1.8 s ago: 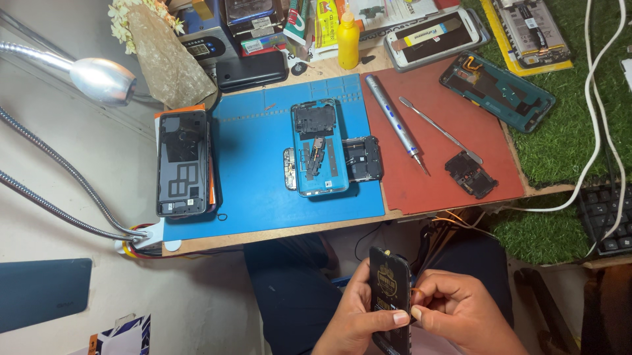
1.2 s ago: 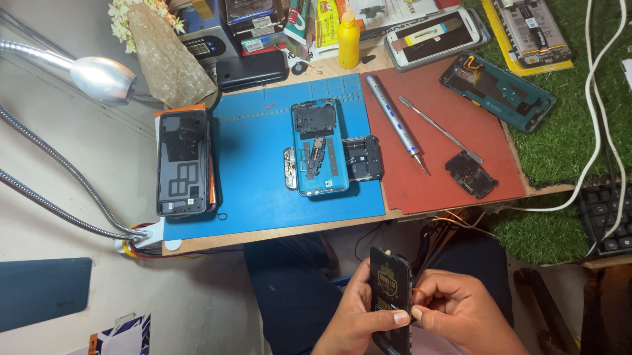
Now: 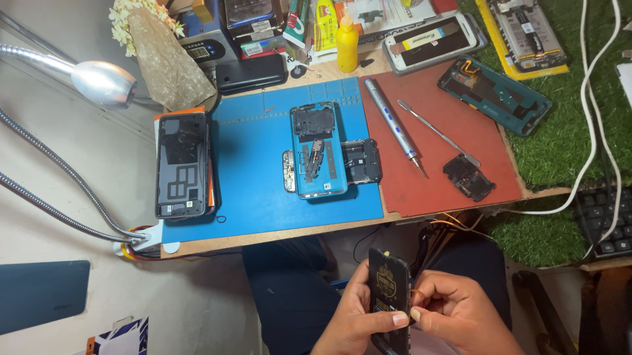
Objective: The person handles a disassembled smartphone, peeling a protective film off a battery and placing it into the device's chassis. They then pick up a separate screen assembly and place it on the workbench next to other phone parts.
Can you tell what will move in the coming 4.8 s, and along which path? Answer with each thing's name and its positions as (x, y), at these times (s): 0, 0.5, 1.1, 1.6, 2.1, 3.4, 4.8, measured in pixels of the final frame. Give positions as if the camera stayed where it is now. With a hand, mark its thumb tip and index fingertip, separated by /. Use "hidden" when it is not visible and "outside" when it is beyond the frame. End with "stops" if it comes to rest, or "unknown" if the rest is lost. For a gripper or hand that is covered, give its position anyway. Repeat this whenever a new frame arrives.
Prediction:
right hand: (415, 314)/(418, 312) (414, 315)/(419, 312) (416, 315)/(420, 312) (414, 314)/(419, 312) (414, 314)/(418, 312) (414, 313)/(417, 311) (422, 323)/(411, 298)

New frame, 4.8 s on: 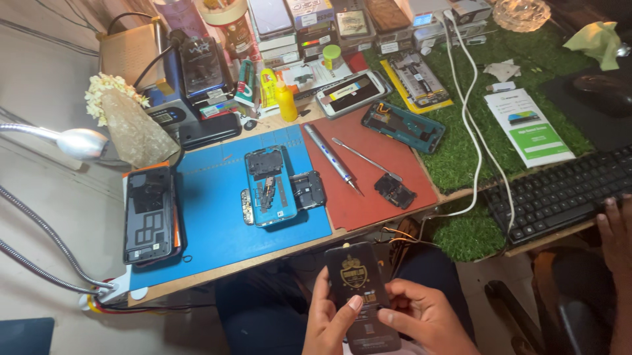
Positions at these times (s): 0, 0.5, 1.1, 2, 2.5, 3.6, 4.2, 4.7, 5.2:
replacement LCD screen with black front and mint-green back: (361, 298) (374, 295) (374, 290) (366, 276) hidden hidden hidden hidden hidden
phone chassis with battery and circuit board: hidden hidden hidden hidden (351, 269) (362, 293) (363, 293) (364, 291) (367, 290)
left hand: (356, 300)/(342, 261) (351, 301)/(345, 265) (349, 294)/(342, 262) (340, 270)/(337, 249) (320, 274)/(345, 244) (323, 285)/(372, 263) (328, 289)/(378, 278) (331, 287)/(373, 265) (333, 287)/(376, 263)
right hand: (385, 313)/(374, 295) (399, 303)/(389, 287) (395, 298)/(385, 288) (380, 289)/(378, 271) (364, 292)/(363, 269) (368, 281)/(370, 270) (357, 290)/(360, 277) (355, 292)/(358, 281) (359, 293)/(364, 283)

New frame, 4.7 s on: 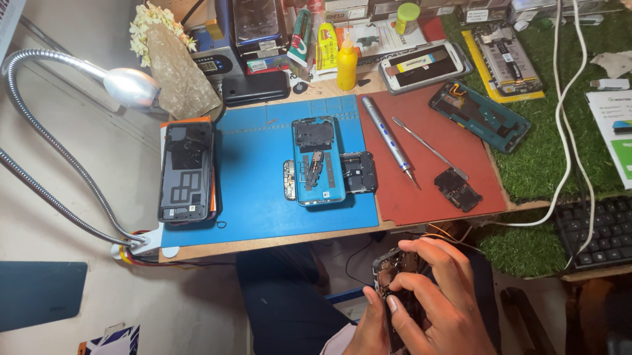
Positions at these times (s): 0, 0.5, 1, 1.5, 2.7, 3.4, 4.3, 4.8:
left hand: (362, 288)/(410, 270) (366, 288)/(414, 269) (369, 285)/(416, 271) (369, 284)/(419, 273) (372, 283)/(418, 275) (371, 284)/(420, 276) (356, 280)/(422, 281) (345, 270)/(415, 266)
right hand: (393, 302)/(398, 291) (396, 303)/(404, 293) (395, 300)/(405, 295) (396, 299)/(407, 295) (399, 299)/(409, 296) (403, 304)/(413, 299) (412, 312)/(421, 300) (433, 307)/(432, 295)

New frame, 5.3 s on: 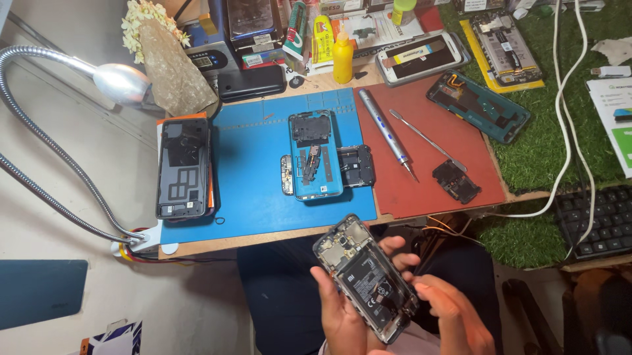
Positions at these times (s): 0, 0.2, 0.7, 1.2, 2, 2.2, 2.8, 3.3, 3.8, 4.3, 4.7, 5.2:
phone chassis with battery and circuit board: (366, 278) (361, 276) (359, 273) (360, 274) (371, 282) (372, 282) (371, 279) (374, 271) (377, 264) (381, 261) (386, 257) (392, 251)
left hand: (311, 269)/(366, 228) (305, 268)/(355, 224) (307, 266)/(351, 222) (308, 263)/(354, 223) (320, 267)/(368, 230) (319, 266)/(369, 229) (322, 265)/(368, 229) (329, 263)/(384, 234) (333, 264)/(389, 243) (341, 269)/(388, 248) (353, 275)/(395, 253) (368, 286)/(402, 257)
right hand: (383, 336)/(422, 286) (373, 336)/(414, 283) (372, 323)/(414, 282) (372, 322)/(411, 293) (361, 312)/(409, 291) (361, 310)/(409, 290) (363, 309)/(411, 287) (371, 304)/(414, 282) (370, 301)/(416, 269) (374, 295)/(426, 259) (375, 290)/(435, 253) (387, 288)/(444, 255)

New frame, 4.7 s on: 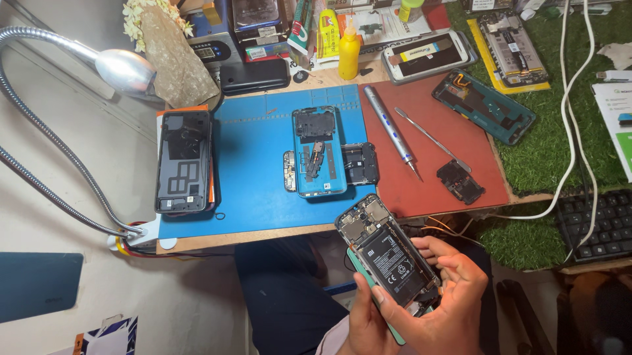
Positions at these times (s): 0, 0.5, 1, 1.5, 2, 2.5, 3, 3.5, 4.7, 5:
replacement LCD screen with black front and mint-green back: (368, 284) (373, 283) (377, 285) (382, 286) (383, 291) (330, 306) (298, 318) (284, 325) (292, 321) (293, 321)
phone chassis with battery and circuit board: (389, 255) (396, 249) (407, 247) (412, 247) (448, 232) (418, 214) (272, 185) (241, 168) (231, 170) (231, 170)
left hand: (355, 273)/(398, 252) (371, 284)/(404, 256) (397, 316)/(410, 255) (397, 308)/(418, 260) (387, 300)/(393, 240) (322, 299)/(330, 256) (286, 315)/(296, 274) (270, 324)/(280, 281) (277, 318)/(290, 279) (276, 317)/(291, 277)
right hand: (378, 288)/(440, 253) (391, 287)/(450, 255) (397, 286)/(461, 260) (400, 286)/(466, 260) (439, 288)/(474, 240) (437, 238)/(411, 199) (284, 195)/(270, 178) (243, 179)/(239, 162) (231, 216)/(243, 167) (237, 216)/(244, 187)

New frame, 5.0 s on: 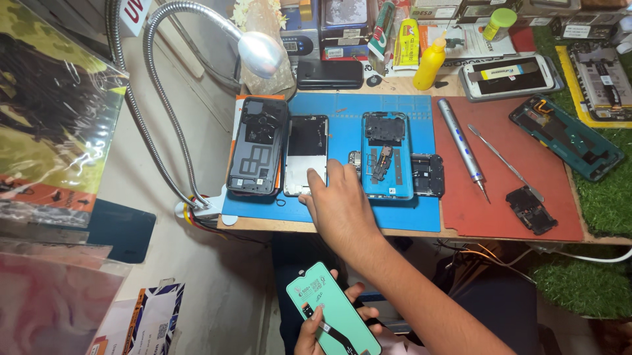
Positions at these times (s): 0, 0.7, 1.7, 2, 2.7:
teal phone back cover holding small parts: (387, 156) (387, 157) (305, 158) stops
dark gray phone back cover holding small parts: hidden hidden (385, 160) (385, 160) (364, 156)
left hand: (318, 306)/(333, 271) (318, 307)/(334, 274) (316, 318)/(337, 279) (316, 317)/(337, 276) (306, 301)/(343, 269)
right hand: (301, 201)/(312, 174) (397, 206)/(391, 195) (317, 209)/(309, 195) (363, 209)/(368, 190) (366, 203)/(368, 194)

